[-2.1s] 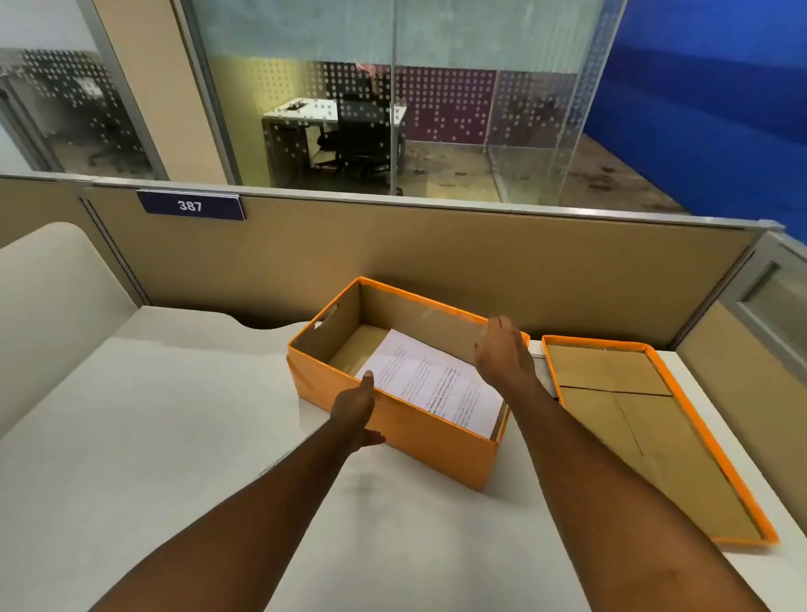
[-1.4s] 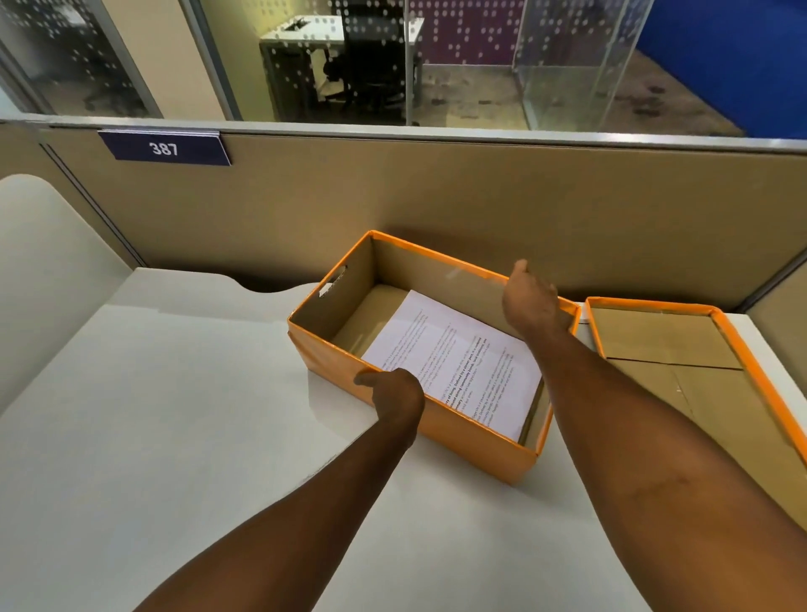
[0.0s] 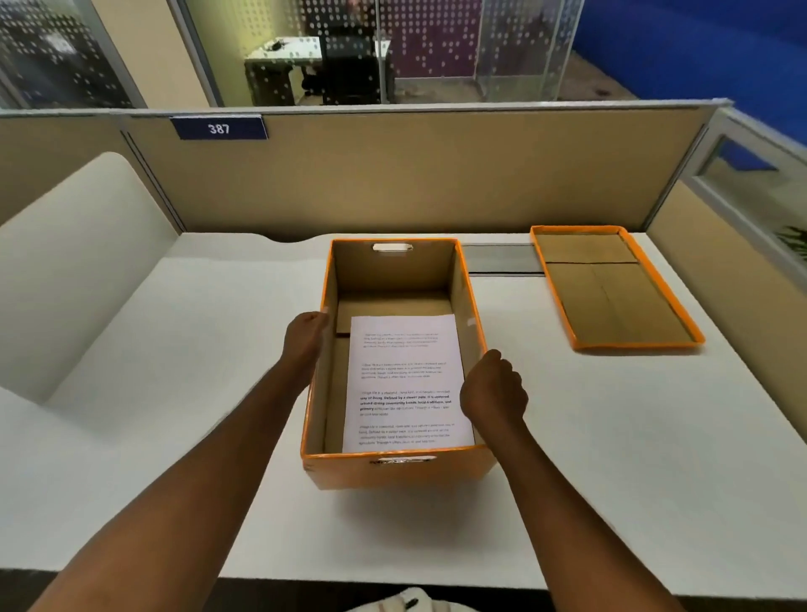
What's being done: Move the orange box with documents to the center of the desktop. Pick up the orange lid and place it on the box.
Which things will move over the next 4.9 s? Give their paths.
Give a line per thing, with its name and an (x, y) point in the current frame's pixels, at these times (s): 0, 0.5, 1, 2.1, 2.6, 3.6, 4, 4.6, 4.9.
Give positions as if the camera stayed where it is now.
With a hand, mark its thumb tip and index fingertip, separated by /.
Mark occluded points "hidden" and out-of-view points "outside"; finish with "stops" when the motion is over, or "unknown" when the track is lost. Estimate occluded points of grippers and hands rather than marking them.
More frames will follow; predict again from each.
orange cardboard box with documents: (397, 360) (392, 388) (388, 398) (361, 378) stops
orange box lid: (609, 285) (609, 285) (609, 285) (609, 285) (606, 292) (575, 317) (569, 313) (511, 287) (464, 253)
left hand: (325, 312)/(333, 327) (312, 341)/(326, 352) (306, 355)/(316, 366) (563, 330)/(547, 347) (575, 309)/(560, 330) (549, 294)/(542, 316) (525, 294)/(518, 310) (447, 260)/(429, 277) (425, 221)/(415, 253)
right hand: (471, 386)/(486, 368) (456, 422)/(472, 407) (447, 425)/(462, 411) (578, 363)/(577, 381) (637, 307)/(638, 316) (668, 313)/(674, 312) (683, 315)/(680, 308) (620, 274)/(617, 254) (544, 256)/(548, 235)

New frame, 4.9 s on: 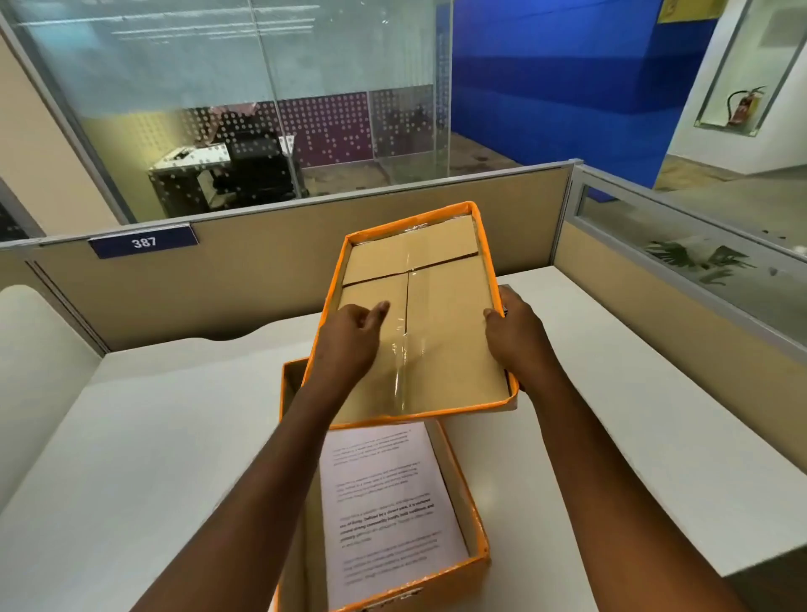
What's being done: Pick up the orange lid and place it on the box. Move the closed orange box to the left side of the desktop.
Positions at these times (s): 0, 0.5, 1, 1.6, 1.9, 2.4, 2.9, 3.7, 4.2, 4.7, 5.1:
orange box lid: (416, 315) (383, 322) (343, 323) (379, 397) (376, 437) (370, 455) (365, 447) stops
left hand: (386, 297)/(381, 326) (438, 248)/(415, 297) (303, 273)/(287, 277) (307, 388)/(294, 384) (284, 453)/(270, 426) (276, 471)/(265, 447) (274, 452)/(282, 435) (295, 453)/(270, 432) (301, 454)/(276, 429) (311, 450)/(279, 428) (303, 399)/(276, 389)
right hand: (492, 306)/(489, 287) (416, 320)/(436, 285) (411, 297)/(422, 273) (454, 382)/(462, 378) (451, 434)/(455, 420) (435, 456)/(449, 442) (427, 436)/(442, 433) (419, 434)/(429, 399) (410, 438)/(428, 398) (409, 438)/(429, 401) (389, 390)/(412, 364)

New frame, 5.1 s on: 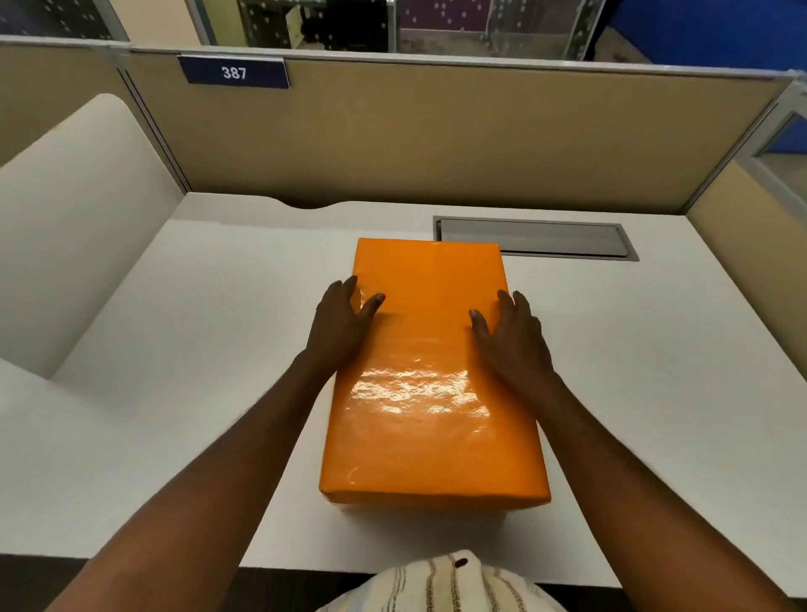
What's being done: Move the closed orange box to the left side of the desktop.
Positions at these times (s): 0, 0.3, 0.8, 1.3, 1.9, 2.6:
left hand: (381, 292)/(352, 273) (389, 267)/(361, 248) (393, 266)/(362, 241) (395, 265)/(361, 245) (349, 337)/(346, 331) (329, 367)/(325, 364)
right hand: (473, 309)/(502, 287) (464, 264)/(491, 248) (456, 258)/(485, 242) (456, 260)/(484, 240) (489, 347)/(515, 319) (542, 358)/(535, 356)

